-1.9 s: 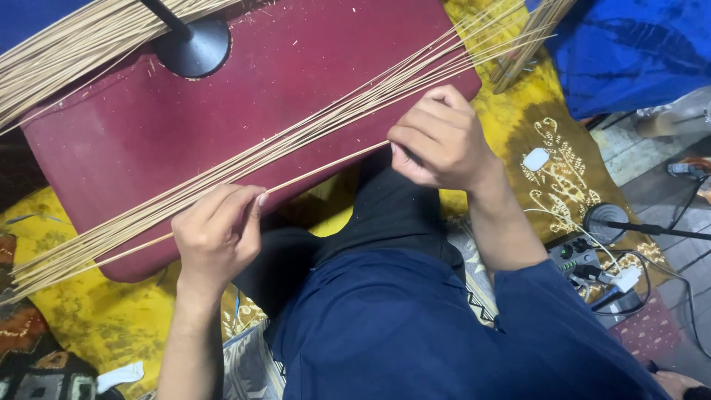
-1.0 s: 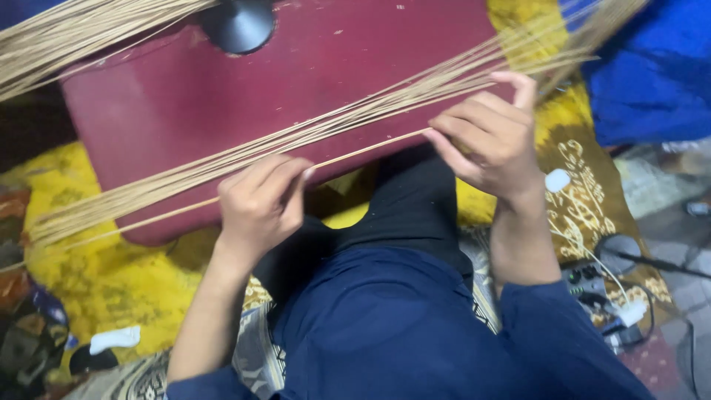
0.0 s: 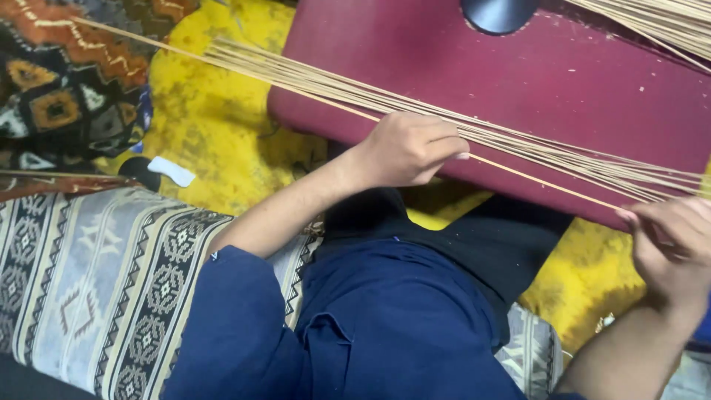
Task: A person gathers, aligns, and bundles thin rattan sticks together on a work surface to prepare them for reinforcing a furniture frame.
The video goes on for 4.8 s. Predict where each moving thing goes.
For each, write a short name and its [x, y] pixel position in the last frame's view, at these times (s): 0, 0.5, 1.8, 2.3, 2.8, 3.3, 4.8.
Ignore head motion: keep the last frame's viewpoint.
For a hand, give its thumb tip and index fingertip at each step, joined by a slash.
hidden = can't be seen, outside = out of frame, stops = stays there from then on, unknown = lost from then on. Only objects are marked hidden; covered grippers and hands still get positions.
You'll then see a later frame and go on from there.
single thin rattan stick: [383, 121] [399, 121] hidden hidden hidden hidden hidden
small bundle of thin rattan sticks: [478, 132] [478, 132] [465, 126] [437, 119] [440, 120] [469, 125] [464, 138]
left hand: [462, 149]/[455, 152] [393, 118]/[392, 119] [229, 45]/[227, 36] [175, 54]/[192, 35] [199, 38]/[227, 37] [203, 20]/[239, 36] [191, 37]/[209, 47]
right hand: [619, 206]/[627, 214] [658, 202]/[661, 203] [668, 181]/[664, 173] [522, 161]/[531, 126] [516, 146]/[514, 139] [509, 142]/[505, 132] [516, 153]/[524, 160]

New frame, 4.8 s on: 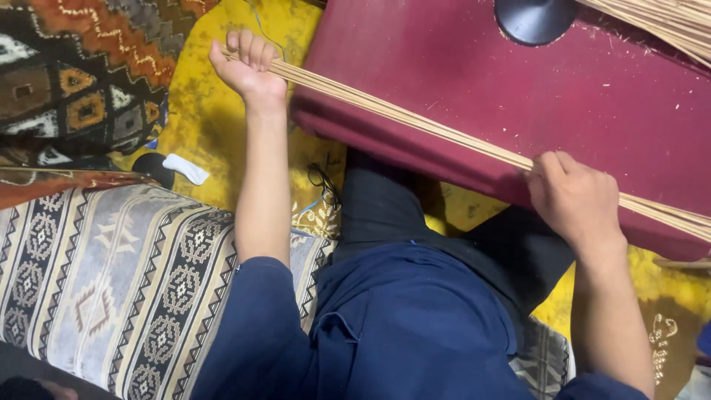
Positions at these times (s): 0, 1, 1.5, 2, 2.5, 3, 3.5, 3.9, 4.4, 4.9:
small bundle of thin rattan sticks: [489, 149] [544, 125] [653, 92] outside [681, 104] [698, 40] [658, 55] [689, 58] [650, 23] [631, 32]
left hand: [216, 38]/[234, 49] [271, 88]/[268, 89] [393, 100]/[390, 100] [445, 108]/[456, 109] [501, 142]/[510, 148] [569, 128]/[541, 146] [543, 142]/[518, 152] [542, 153]/[515, 161] [535, 161]/[510, 166] [525, 158]/[503, 163]
right hand: [541, 166]/[550, 174] [632, 95]/[679, 148] outside outside outside [662, 113]/outside [588, 83]/[596, 133] [573, 88]/[567, 150] [549, 102]/[540, 158] [533, 104]/[532, 154]

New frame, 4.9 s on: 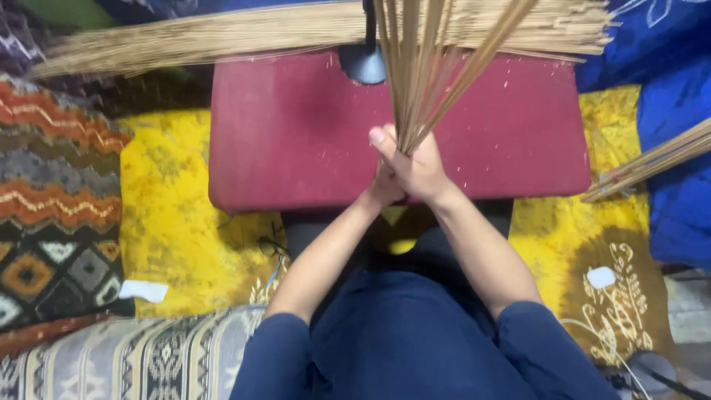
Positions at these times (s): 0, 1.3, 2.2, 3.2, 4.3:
small bundle of thin rattan sticks: [428, 47] [537, 154] [447, 155] [456, 143] [468, 164]
left hand: [421, 161]/[405, 171] [401, 157]/[394, 164] [261, 152]/[251, 153] [273, 154]/[260, 158] [262, 160]/[244, 166]
right hand: [377, 123]/[398, 159] [456, 127]/[466, 169] [502, 126]/[491, 154] [473, 130]/[461, 118] [420, 172]/[421, 162]

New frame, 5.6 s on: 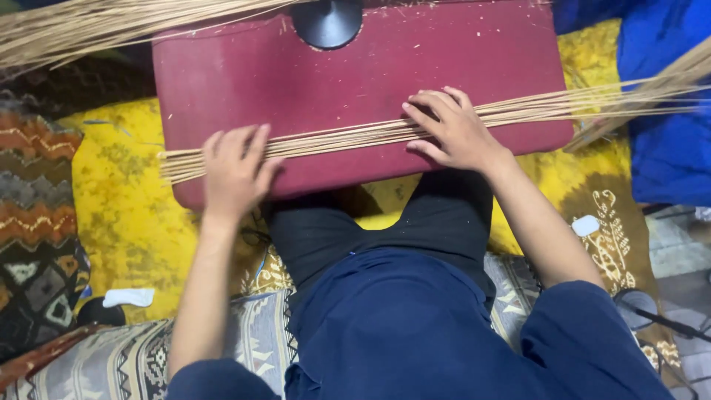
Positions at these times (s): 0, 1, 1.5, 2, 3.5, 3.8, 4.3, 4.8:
small bundle of thin rattan sticks: [428, 124] [383, 141] [389, 145] [419, 135] [407, 136] [414, 138] [438, 141] [438, 141]
left hand: [282, 159]/[270, 128] [238, 163]/[250, 156] [254, 164]/[263, 155] [300, 157]/[310, 148] [156, 167]/[119, 161] [274, 135]/[257, 111] [336, 50]/[333, 34] outside
right hand: [409, 146]/[402, 111] [352, 144]/[344, 147] [366, 148]/[359, 150] [417, 141]/[402, 135] [403, 142]/[392, 129] [406, 127]/[398, 98] [443, 1]/outside outside

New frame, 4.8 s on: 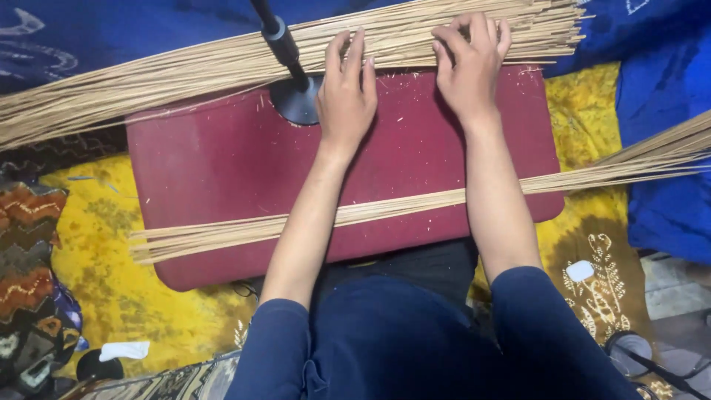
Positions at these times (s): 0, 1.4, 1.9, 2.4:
left hand: [367, 63]/[362, 36] [357, 58]/[358, 53] stops

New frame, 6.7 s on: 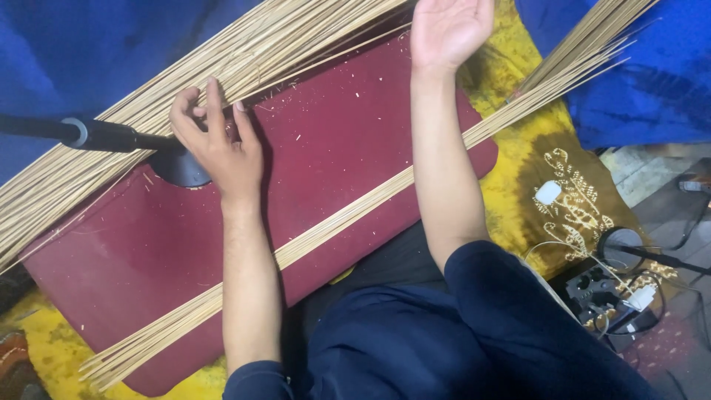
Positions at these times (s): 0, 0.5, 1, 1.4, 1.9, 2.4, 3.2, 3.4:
left hand: [230, 102]/[214, 79] [334, 64]/[331, 44] outside outside outside outside [406, 3]/outside [405, 6]/outside

